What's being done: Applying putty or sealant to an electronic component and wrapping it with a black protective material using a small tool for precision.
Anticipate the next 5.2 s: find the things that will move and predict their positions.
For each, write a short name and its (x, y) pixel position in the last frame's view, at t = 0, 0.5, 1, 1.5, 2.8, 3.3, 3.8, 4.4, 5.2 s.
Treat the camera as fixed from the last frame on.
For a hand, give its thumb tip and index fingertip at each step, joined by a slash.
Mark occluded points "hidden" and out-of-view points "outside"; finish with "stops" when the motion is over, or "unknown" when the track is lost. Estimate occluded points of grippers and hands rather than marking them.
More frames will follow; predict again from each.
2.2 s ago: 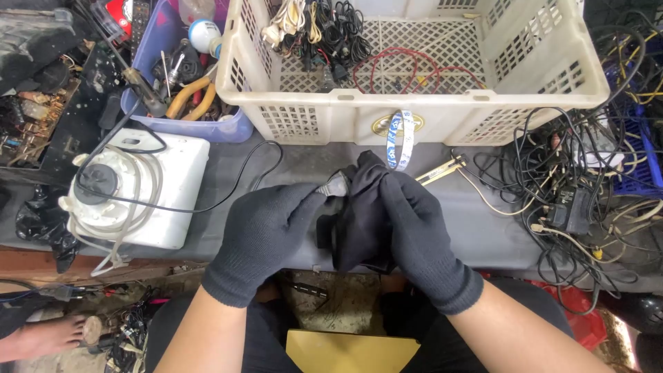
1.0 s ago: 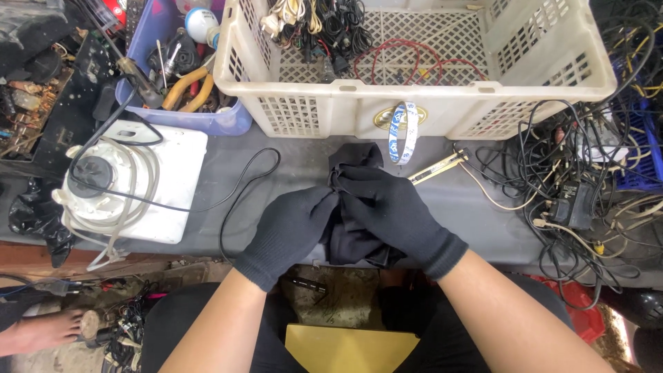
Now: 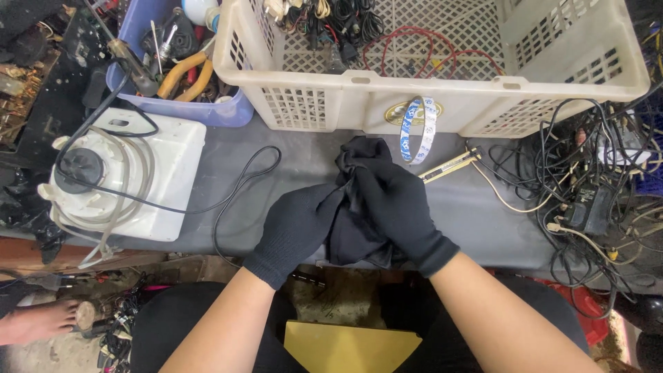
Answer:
grey two-pin plug with black cord: (341, 188) (340, 186) (339, 184) (339, 186) (341, 186) (360, 190) (370, 196) (366, 190) (357, 199)
black cloth: (357, 209) (358, 208) (356, 209) (355, 210) (357, 214) (372, 218) (370, 228) (372, 226) (369, 233)
left hand: (352, 198)/(345, 202) (344, 189)/(340, 195) (334, 192)/(333, 207) (337, 201)/(336, 208) (355, 207)/(345, 207) (349, 197)/(350, 189) (363, 203)/(355, 207) (346, 199)/(350, 196) (355, 208)/(339, 216)
right hand: (358, 167)/(355, 165) (345, 183)/(349, 168) (352, 189)/(345, 179) (339, 186)/(344, 169) (348, 185)/(351, 170) (396, 175)/(380, 165) (378, 171)/(358, 169) (392, 161)/(376, 169) (385, 174)/(382, 165)

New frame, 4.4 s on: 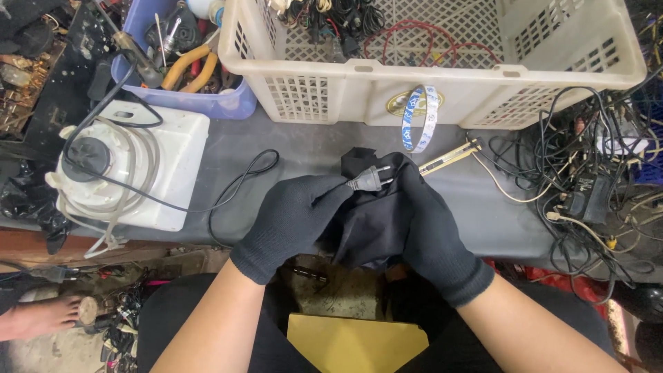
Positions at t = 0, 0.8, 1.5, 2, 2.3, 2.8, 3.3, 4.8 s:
grey two-pin plug with black cord: (367, 180) (357, 190) (356, 186) (348, 193) (348, 190) hidden hidden hidden
black cloth: (373, 216) (369, 223) (428, 220) (436, 217) (435, 218) (431, 222) (440, 221) (437, 205)
left hand: (347, 189)/(350, 187) (355, 199)/(340, 207) (345, 192)/(327, 214) (337, 203)/(329, 211) (337, 208)/(333, 211) stops
right hand: (392, 151)/(376, 161) (385, 164)/(381, 156) (454, 181)/(441, 172) (361, 193)/(359, 184) (356, 189)/(356, 186) (363, 201)/(365, 200) (351, 188)/(365, 196) (351, 179)/(367, 177)

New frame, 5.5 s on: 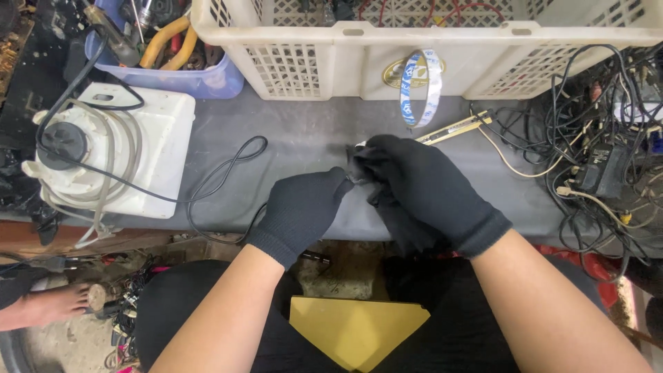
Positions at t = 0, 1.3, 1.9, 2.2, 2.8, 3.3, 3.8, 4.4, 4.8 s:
black cloth: (402, 218) (447, 199) (444, 197) (440, 190) (442, 195) (440, 188) (438, 184) (440, 189) (388, 214)
left hand: (330, 188)/(326, 193) (337, 187)/(330, 193) (343, 186)/(333, 194) (343, 185)/(333, 191) (344, 184)/(332, 193) (346, 186)/(333, 195) stops
right hand: (376, 161)/(363, 143) (355, 164)/(358, 166) (358, 176)/(365, 178) (354, 157)/(359, 164) (358, 175)/(367, 180) (355, 168)/(364, 171) (353, 155)/(360, 161) (351, 160)/(360, 163) (373, 189)/(376, 165)

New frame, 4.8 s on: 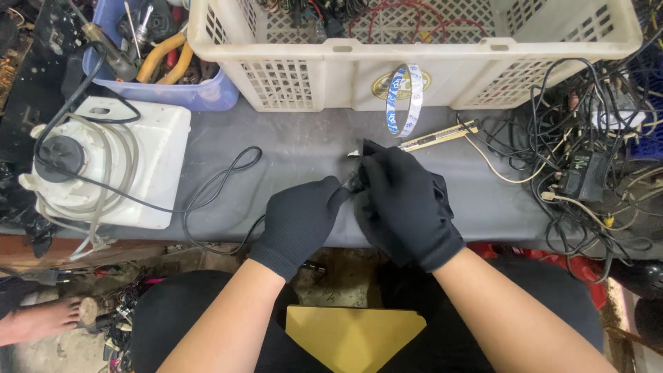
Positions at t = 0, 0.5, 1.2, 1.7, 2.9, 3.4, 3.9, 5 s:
grey two-pin plug with black cord: (350, 184) (355, 184) (358, 187) (363, 187) (373, 190) (363, 190) (364, 185) hidden
black cloth: (381, 220) (389, 214) (481, 181) (510, 153) (417, 195) (404, 198) (411, 207) (403, 213)
left hand: (344, 191)/(328, 204) (349, 191)/(339, 199) (351, 194)/(333, 210) (354, 198)/(340, 207) (362, 192)/(361, 198) (358, 193)/(357, 202) (360, 192)/(363, 195) (367, 196)/(347, 206)
right hand: (367, 196)/(369, 173) (391, 155)/(385, 148) (565, 114)/(566, 96) (571, 78)/(553, 76) (410, 136)/(391, 131) (404, 145)/(379, 127) (393, 168)/(386, 166) (360, 182)/(359, 177)

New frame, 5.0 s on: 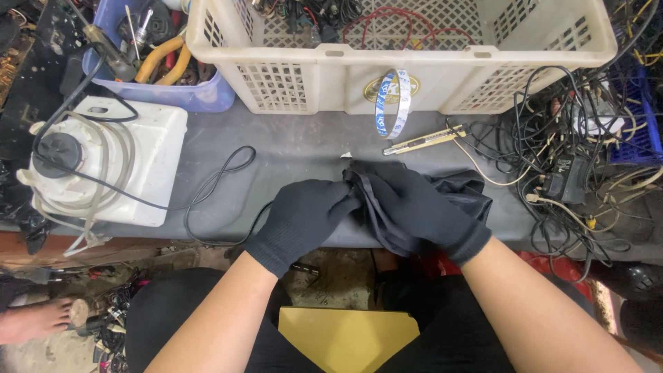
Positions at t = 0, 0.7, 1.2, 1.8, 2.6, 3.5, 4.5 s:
black cloth: (394, 212) (381, 216) (381, 217) (379, 215) (379, 215) (380, 211) (369, 211)
left hand: (358, 196)/(339, 205) (346, 200)/(329, 220) (347, 207)/(324, 223) (343, 203)/(330, 207) (332, 193)/(351, 177) (332, 174)/(327, 178) (343, 188)/(335, 188)
right hand: (353, 182)/(352, 178) (368, 193)/(366, 181) (344, 201)/(343, 186) (363, 202)/(359, 183) (359, 197)/(358, 198) (367, 168)/(362, 173) (356, 170)/(361, 189)

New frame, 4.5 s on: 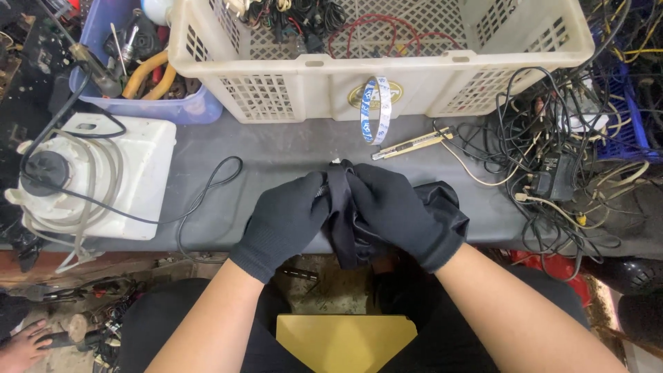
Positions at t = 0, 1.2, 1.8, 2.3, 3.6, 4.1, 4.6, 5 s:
grey two-pin plug with black cord: hidden hidden hidden hidden (327, 176) (336, 189) hidden hidden
black cloth: (357, 216) (360, 217) (355, 210) (356, 211) (362, 199) (359, 210) (356, 200) (354, 183)
left hand: (331, 193)/(324, 194) (326, 194)/(332, 175) (321, 177)/(319, 194) (321, 181)/(324, 178) (327, 180)/(320, 186) (340, 197)/(337, 190) (343, 196)/(333, 209) (330, 201)/(322, 209)
right hand: (343, 176)/(349, 195) (345, 174)/(335, 181) (344, 174)/(346, 177) (347, 165)/(349, 166) (364, 130)/(354, 143) (357, 173)/(350, 181) (342, 200)/(343, 185) (344, 208)/(335, 196)

